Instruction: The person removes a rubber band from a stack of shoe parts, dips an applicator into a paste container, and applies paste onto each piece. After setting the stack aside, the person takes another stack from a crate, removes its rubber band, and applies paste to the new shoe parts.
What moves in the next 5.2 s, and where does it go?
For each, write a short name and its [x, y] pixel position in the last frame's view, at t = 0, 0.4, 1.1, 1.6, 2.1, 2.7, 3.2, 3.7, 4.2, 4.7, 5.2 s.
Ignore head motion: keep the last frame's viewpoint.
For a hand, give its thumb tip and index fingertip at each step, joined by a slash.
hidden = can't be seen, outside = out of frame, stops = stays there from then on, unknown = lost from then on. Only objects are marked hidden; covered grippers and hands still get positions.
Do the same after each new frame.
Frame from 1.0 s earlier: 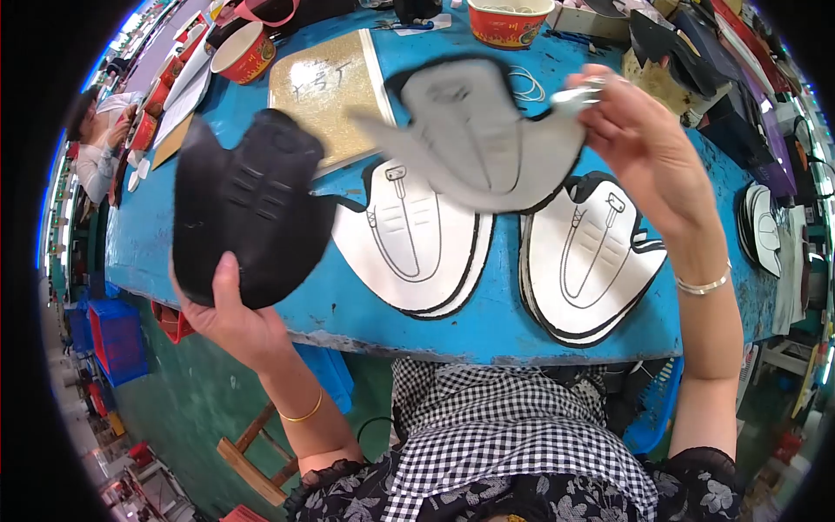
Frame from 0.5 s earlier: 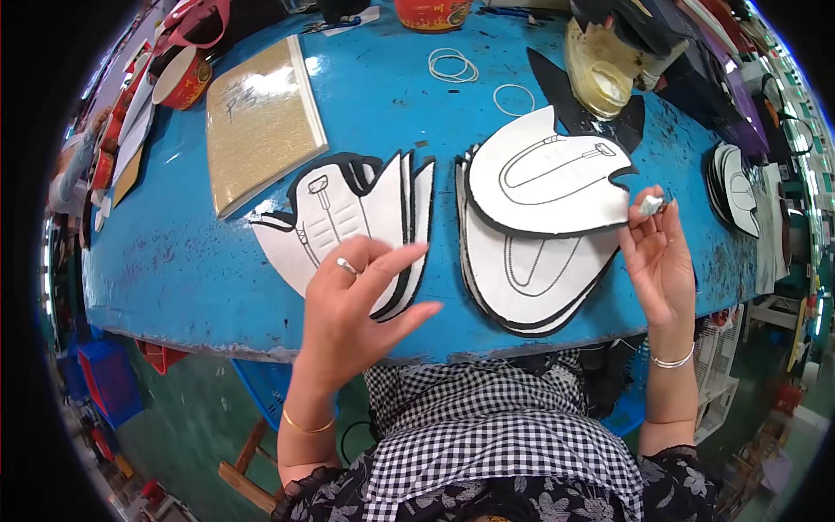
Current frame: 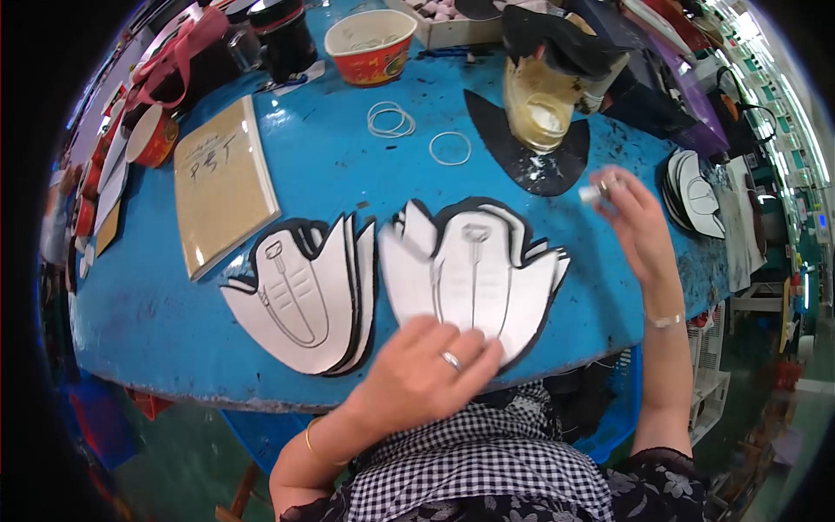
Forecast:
small metal clip paste applicator: [598, 192] [556, 111] [527, 244] [494, 280] [555, 236] [497, 235] [562, 145] [564, 108] [524, 246] [492, 281] [547, 243]
white and black shoe upper piece: [470, 284] [481, 291] [481, 291] [481, 291] [334, 305] [299, 297] [299, 297] hidden hidden hidden hidden
white and black shoe upper piece: [462, 282] [462, 282] [462, 282] [462, 282] [462, 282] [462, 282] [469, 272] [302, 282] [299, 291] stops
white and black shoe upper piece: hidden hidden hidden hidden hidden hidden hidden [475, 289] [475, 289] [475, 289] [364, 312]
left hand: [469, 363]/[487, 345] [479, 372]/[505, 355] [474, 377]/[494, 359] [473, 374]/[486, 355] [364, 385]/[379, 366] [467, 379]/[473, 345] [462, 358]/[485, 329] [360, 365]/[361, 329] [475, 387]/[486, 352] [472, 380]/[483, 353] [374, 387]/[384, 364]
right hand: [611, 184]/[596, 173] [547, 113]/[554, 100] [530, 248]/[529, 230] [496, 291]/[497, 271] [567, 233]/[560, 221] [494, 245]/[502, 225] [563, 144]/[565, 135] [555, 108]/[560, 97] [526, 252]/[526, 232] [494, 288]/[499, 265] [546, 247]/[549, 229]

